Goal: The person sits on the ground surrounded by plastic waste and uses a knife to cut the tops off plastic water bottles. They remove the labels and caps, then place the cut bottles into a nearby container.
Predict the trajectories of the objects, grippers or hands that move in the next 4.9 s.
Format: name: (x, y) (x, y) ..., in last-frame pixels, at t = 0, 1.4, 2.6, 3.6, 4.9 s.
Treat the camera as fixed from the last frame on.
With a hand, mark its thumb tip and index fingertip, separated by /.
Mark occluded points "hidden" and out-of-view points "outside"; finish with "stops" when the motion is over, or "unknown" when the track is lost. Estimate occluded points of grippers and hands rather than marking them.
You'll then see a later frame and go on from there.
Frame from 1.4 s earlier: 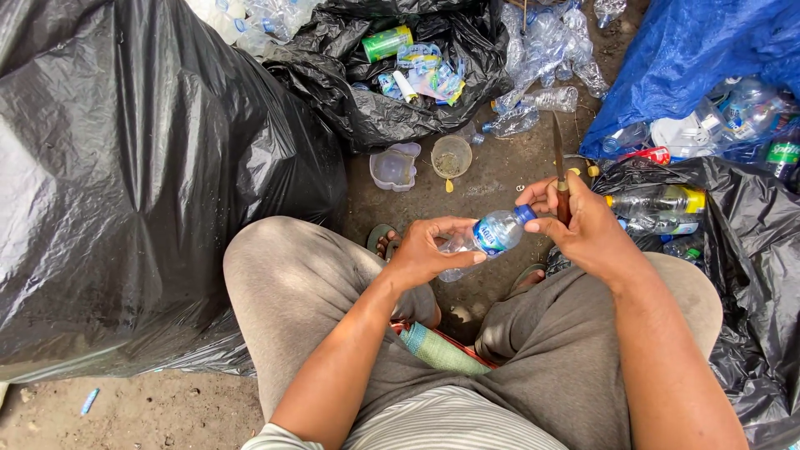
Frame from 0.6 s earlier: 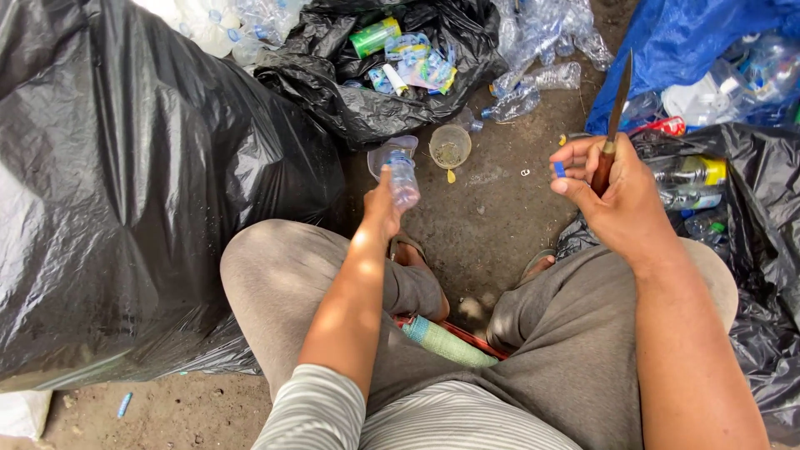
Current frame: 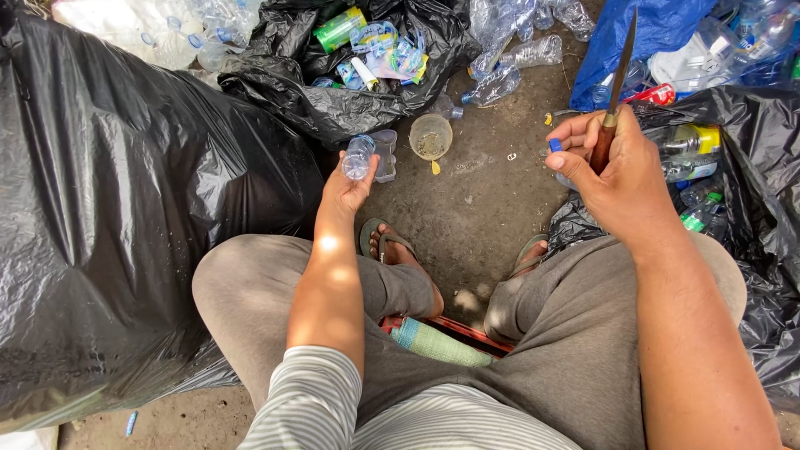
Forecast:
wooden-handled knife: (616, 98) (655, 145) hidden (454, 248) (527, 217)
small clear Aqua bottle: (359, 157) (376, 173) (440, 210) (414, 218) (467, 249)
blue bottle cap: (555, 146) (595, 155) hidden hidden hidden
blue Aqua label: (361, 146) (375, 160) (440, 190) (413, 205) (450, 226)
left hand: (341, 153)/(356, 151) (367, 165)/(372, 166) (423, 201)/(444, 187) (381, 208)/(424, 205) (447, 229)/(467, 240)
right hand: (555, 162)/(594, 148) (588, 170)/(646, 166) (711, 321)/(686, 320) (468, 276)/(479, 277) (482, 241)/(511, 244)

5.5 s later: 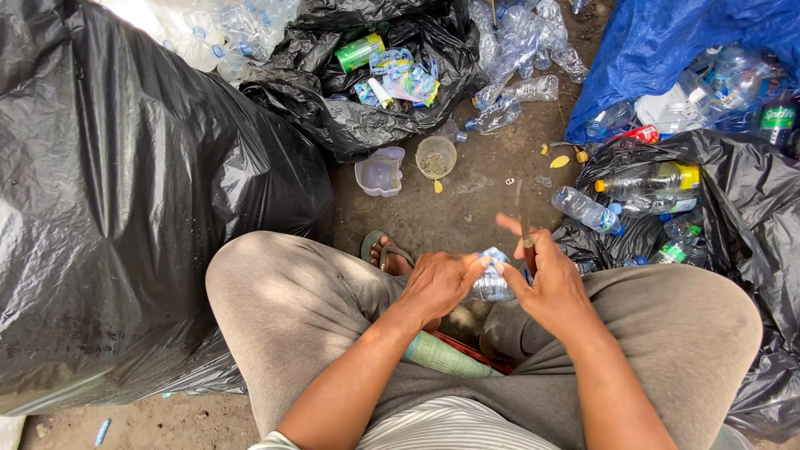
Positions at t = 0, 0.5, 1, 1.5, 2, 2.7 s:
wooden-handled knife: (526, 235) (568, 229) (556, 117) (385, 10) (456, 117) (480, 245)
small clear Aqua bottle: (488, 284) (491, 280) (423, 215) (397, 197) (418, 213) (444, 241)
blue Aqua label: (492, 259) (513, 239) (483, 162) (386, 68) (383, 85) hidden
left hand: (486, 257)/(463, 278) (496, 318)/(484, 249) (422, 207)/(427, 211) (392, 196)/(390, 192) (427, 208)/(381, 205) (449, 245)/(431, 229)
right hand: (496, 267)/(518, 258) (527, 234)/(554, 239) (512, 144)/(538, 146) (393, 53)/(393, 41) (459, 139)/(476, 154) (490, 247)/(500, 257)

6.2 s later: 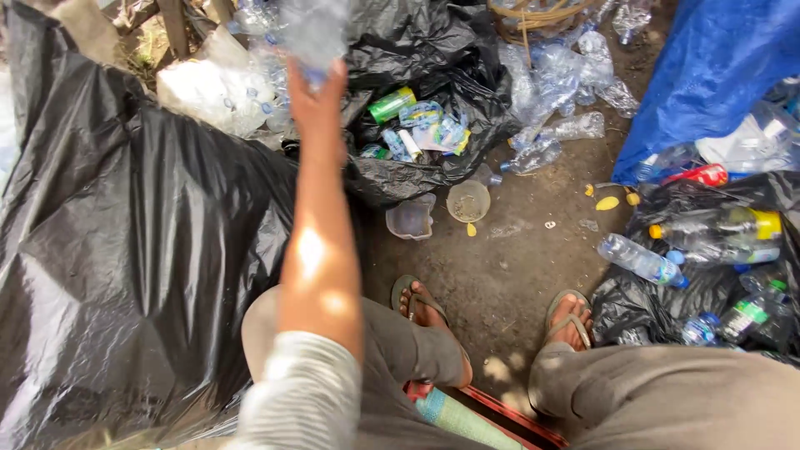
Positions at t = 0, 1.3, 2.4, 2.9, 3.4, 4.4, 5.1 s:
wooden-handled knife: hidden hidden hidden (632, 251) hidden hidden (495, 300)
yellow-labeled oil bottle: (716, 229) (696, 239) (713, 276) (583, 227) (561, 189) stops
tall clear water bottle: (642, 260) (642, 260) (642, 260) (642, 260) (642, 260) (633, 284) (440, 259)
white multicolored bottle label: (665, 273) (665, 273) (665, 273) (665, 273) (665, 273) (678, 290) (437, 238)
blue bottle cap: (681, 283) (681, 283) (681, 283) (681, 283) (681, 283) (746, 297) (430, 187)
left hand: (338, 75)/(304, 67) (365, 275)/(365, 252) (376, 281)/(378, 255) (373, 280)/(373, 254) (374, 278)/(374, 252) (521, 318)/(489, 233) (421, 269)/(437, 250)

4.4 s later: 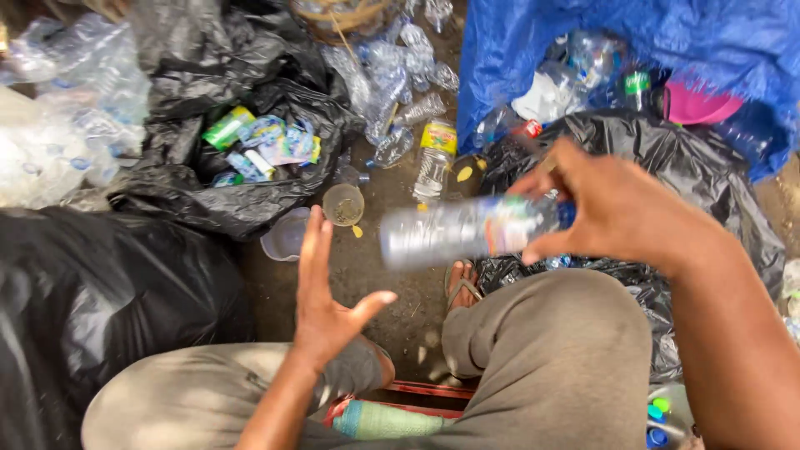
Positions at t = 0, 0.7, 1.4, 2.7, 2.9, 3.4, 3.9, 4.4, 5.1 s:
wooden-handled knife: hidden (367, 283) (359, 273) (443, 182) (424, 224) (450, 211) (550, 170) (298, 67) (279, 133)
tall clear water bottle: (472, 231) (319, 250) (329, 234) (346, 249) (372, 252) (409, 256) (319, 237) (298, 241) (308, 216)
white multicolored bottle label: (510, 225) (301, 236) (311, 223) (332, 239) (361, 249) (411, 230) (461, 198) (295, 153) (238, 136)
blue bottle cap: (566, 214) (276, 186) (288, 166) (315, 179) (360, 189) (441, 237) (268, 186) (235, 198) (287, 174)
left hand: (394, 292)/(333, 219) (296, 272)/(313, 247) (310, 259)/(309, 227) (336, 266)/(329, 238) (373, 280)/(349, 238) (390, 294)/(373, 262) (331, 247)/(328, 233) (278, 243)/(295, 238) (327, 231)/(295, 230)
right hand: (524, 253)/(545, 192) (386, 308)/(406, 317) (372, 294)/(386, 301) (449, 209)/(453, 221) (375, 252)/(408, 241) (420, 221)/(443, 226) (490, 182)/(518, 189) (297, 113)/(300, 103) (286, 175)/(311, 162)

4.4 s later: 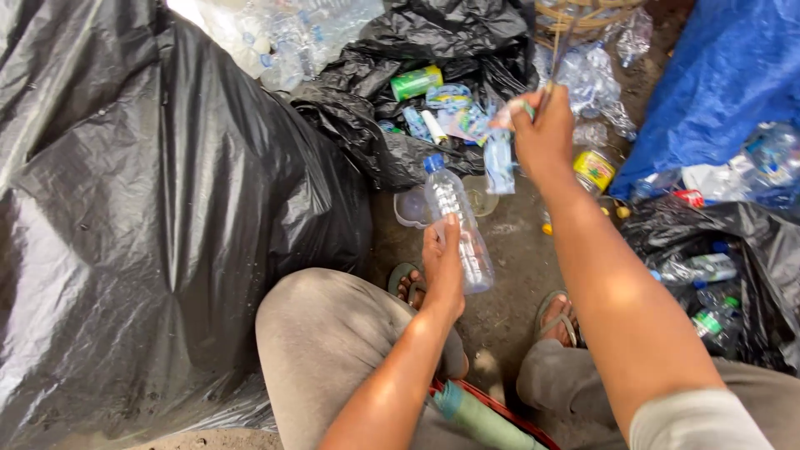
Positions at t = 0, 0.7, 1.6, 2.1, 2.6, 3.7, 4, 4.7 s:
wooden-handled knife: (552, 75) (498, 124) (739, 384) outside hidden hidden hidden (500, 297)
tall clear water bottle: (456, 225) (474, 207) (525, 329) (510, 298) (511, 294) (460, 277) stops
white multicolored bottle label: (501, 148) (458, 109) hidden hidden hidden hidden hidden hidden
blue bottle cap: (432, 162) (486, 163) (699, 369) outside hidden hidden hidden hidden
left hand: (450, 221)/(456, 222) (499, 232)/(460, 214) (514, 356)/(526, 310) (497, 318)/(509, 283) (506, 308)/(508, 270) (472, 282)/(443, 262) (468, 282)/(443, 265) (469, 269)/(435, 260)
right hand: (520, 113)/(532, 106) (481, 163)/(511, 162) (692, 382)/(739, 398) outside unknown

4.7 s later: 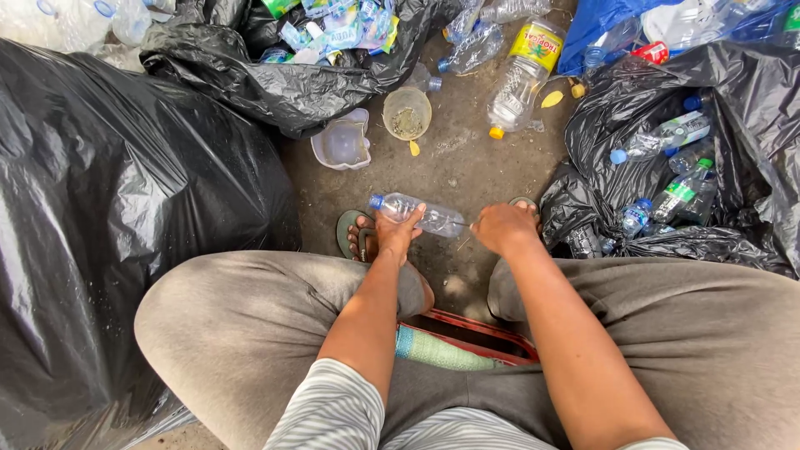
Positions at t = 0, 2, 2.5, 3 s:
tall clear water bottle: (418, 215) (430, 210) (464, 314) (464, 314)
left hand: (427, 204)/(394, 204) (409, 222)/(404, 233) (427, 294)/(416, 252) (474, 295)/(464, 254)

